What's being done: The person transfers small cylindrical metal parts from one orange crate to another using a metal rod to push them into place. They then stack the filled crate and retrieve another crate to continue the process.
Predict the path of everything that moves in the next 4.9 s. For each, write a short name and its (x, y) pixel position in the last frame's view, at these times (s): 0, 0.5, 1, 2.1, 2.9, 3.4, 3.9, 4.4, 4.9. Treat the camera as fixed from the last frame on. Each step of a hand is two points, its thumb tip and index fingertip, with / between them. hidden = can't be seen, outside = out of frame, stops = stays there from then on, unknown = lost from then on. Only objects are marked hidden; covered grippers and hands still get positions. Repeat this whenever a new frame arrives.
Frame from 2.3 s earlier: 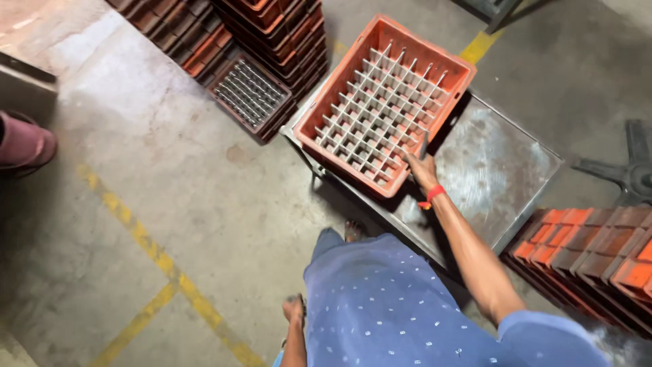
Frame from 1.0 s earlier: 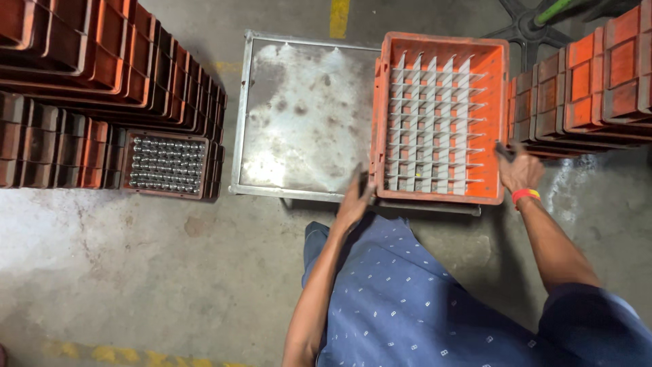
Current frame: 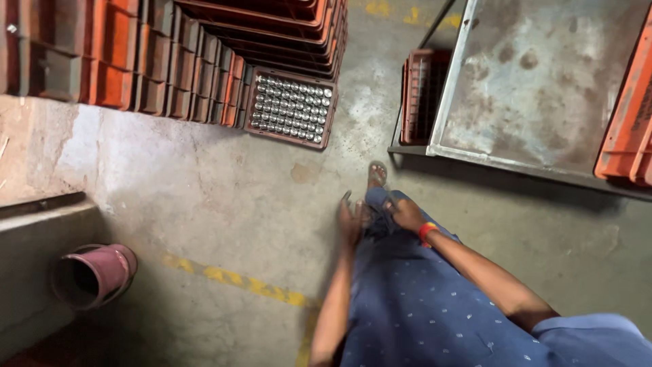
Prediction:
faded orange crate of metal cylinders: (291, 108) (291, 108) (291, 108) (335, 160) (324, 216) (484, 156) (551, 99) (554, 93) (542, 86)
metal rod tool with pronged head: (391, 202) (397, 188) (351, 177) hidden hidden hidden hidden hidden hidden
left hand: (359, 198)/(359, 191) (298, 218)/(298, 218) (279, 203)/(281, 202) (316, 140)/(310, 134) (241, 198)/(240, 190) (434, 85)/(401, 88) (601, 19)/(573, 2) (612, 18)/outside (576, 20)/outside
right hand: (378, 203)/(382, 204) (384, 187)/(383, 197) (341, 163)/(342, 184) (338, 200)/(341, 203) (383, 278)/(397, 277) (510, 222)/(507, 232) (509, 197)/(496, 189) (498, 192)/(486, 190) (643, 204)/(616, 211)

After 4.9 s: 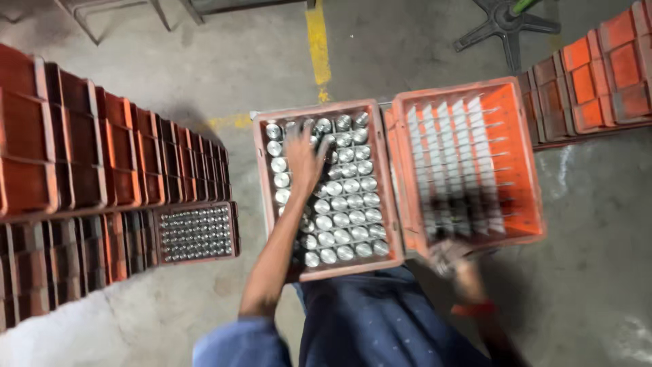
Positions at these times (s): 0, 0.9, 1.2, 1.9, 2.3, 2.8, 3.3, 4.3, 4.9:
orange crate with grid dividers: (466, 166) (443, 165) (442, 164) (450, 167) stops
faded orange crate of metal cylinders: (326, 191) (319, 185) (314, 184) (322, 187) stops
metal rod tool with pronged head: hidden (505, 158) (502, 158) (479, 213) (461, 227) (454, 237) (461, 216) (473, 200) (454, 209)
small steel cylinder: (380, 248) (380, 248) (380, 248) (380, 248) (373, 250) (381, 253) (410, 235) (405, 244) (406, 240)
left hand: (329, 138)/(311, 118) (262, 238)/(249, 244) (259, 236)/(244, 243) (355, 246)/(355, 229) (357, 243)/(370, 235) (364, 259)/(371, 245) (407, 233)/(400, 228) (391, 254)/(392, 244) (364, 238)/(351, 226)
right hand: (447, 249)/(436, 259) (478, 170)/(494, 145) (480, 170)/(488, 145) (471, 194)/(459, 203) (446, 228)/(432, 222) (432, 251)/(430, 235) (436, 240)/(435, 213) (458, 223)/(452, 207) (437, 231)/(433, 214)

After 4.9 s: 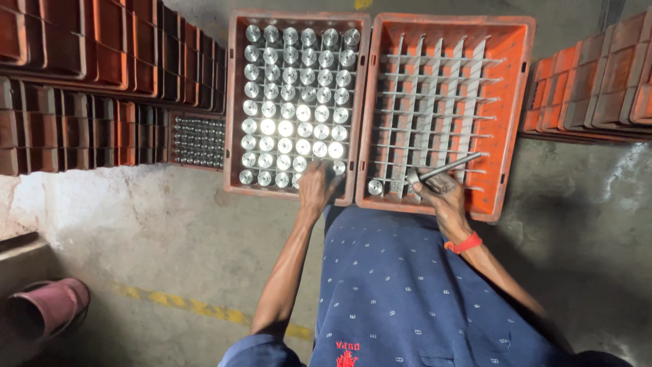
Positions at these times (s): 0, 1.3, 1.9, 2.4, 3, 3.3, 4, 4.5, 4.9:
metal rod tool with pronged head: (443, 169) (470, 159) (453, 169) (443, 168) (440, 174) (475, 156) (455, 169) (443, 161) (444, 169)
small steel cylinder: (338, 167) (387, 184) (377, 169) stops
small steel cylinder: (335, 150) (335, 150) (335, 149) (344, 155) (408, 194) (384, 172) (379, 152) stops
small steel cylinder: (339, 133) (339, 133) (339, 133) (339, 133) (339, 133) (339, 133) (341, 129) (358, 147) (403, 188)
left hand: (342, 177)/(330, 162) (388, 196)/(376, 173) (337, 163)/(325, 143) (354, 161)/(345, 151) (415, 205)/(413, 187) (387, 181)/(374, 159) (345, 139)/(332, 122) (379, 152)/(368, 155) (413, 198)/(405, 181)
right hand: (416, 187)/(420, 170) (445, 178)/(446, 161) (427, 183)/(429, 168) (415, 185)/(418, 169) (421, 199)/(419, 176) (445, 171)/(447, 157) (428, 181)/(432, 167) (414, 182)/(418, 165) (418, 193)/(422, 169)

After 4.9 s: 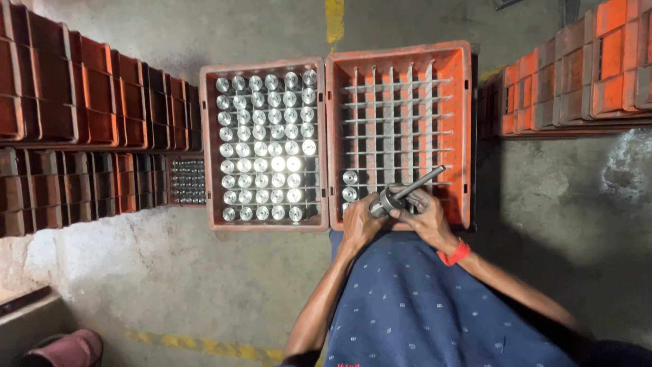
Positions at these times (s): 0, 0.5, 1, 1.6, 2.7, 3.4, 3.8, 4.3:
metal rod tool with pronged head: (413, 187) (448, 169) (436, 186) (423, 185) (450, 172) (435, 186) (419, 174) (415, 187)
small steel cylinder: (378, 208) (353, 169) (350, 161) stops
small steel cylinder: (310, 147) (310, 147) (310, 147) (313, 164) (348, 146) stops
small steel cylinder: (308, 131) (308, 131) (308, 131) (308, 131) (308, 131) (306, 131) (342, 174) (388, 212)
left hand: (391, 216)/(382, 201) (354, 182)/(339, 160) (315, 166)/(306, 147) (334, 165)/(322, 160) (340, 157)/(350, 137) (320, 131)/(302, 119) (360, 173)/(350, 170) (401, 223)/(394, 204)
right hand: (391, 212)/(392, 188) (423, 183)/(423, 170) (412, 200)/(415, 184) (398, 203)/(400, 186) (426, 185)/(427, 172) (411, 201)/(414, 186) (393, 197)/(396, 178) (401, 215)/(396, 192)

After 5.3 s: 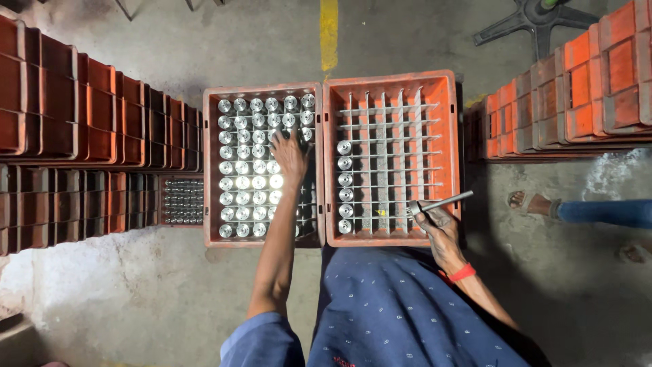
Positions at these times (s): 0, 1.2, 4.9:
metal rod tool with pronged head: (440, 203) (439, 208) (420, 187)
small steel cylinder: (307, 134) (411, 230) hidden
left hand: (315, 140)/(294, 117) (413, 234)/(404, 220) unknown
right hand: (417, 216)/(419, 201) (421, 233)/(419, 209) (401, 204)/(404, 193)

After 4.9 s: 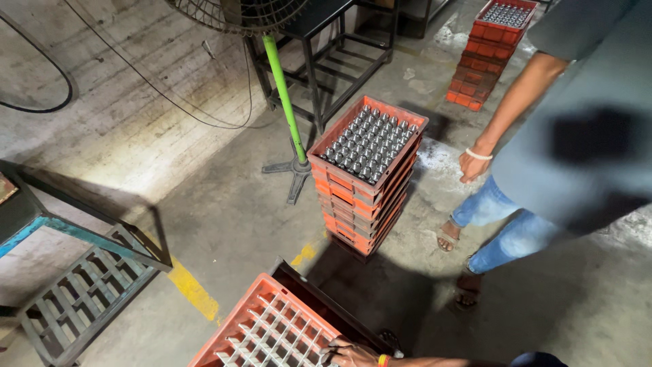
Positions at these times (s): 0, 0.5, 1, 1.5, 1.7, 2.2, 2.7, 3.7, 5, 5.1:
metal rod tool with pronged head: (328, 353) (328, 355) (329, 356) (331, 354) (333, 347) (338, 338) (314, 366) (337, 318) (310, 360) outside
right hand: outside outside outside outside/(322, 359) (334, 366)/(326, 353) outside/(329, 350) outside (335, 346)/(329, 336) outside outside

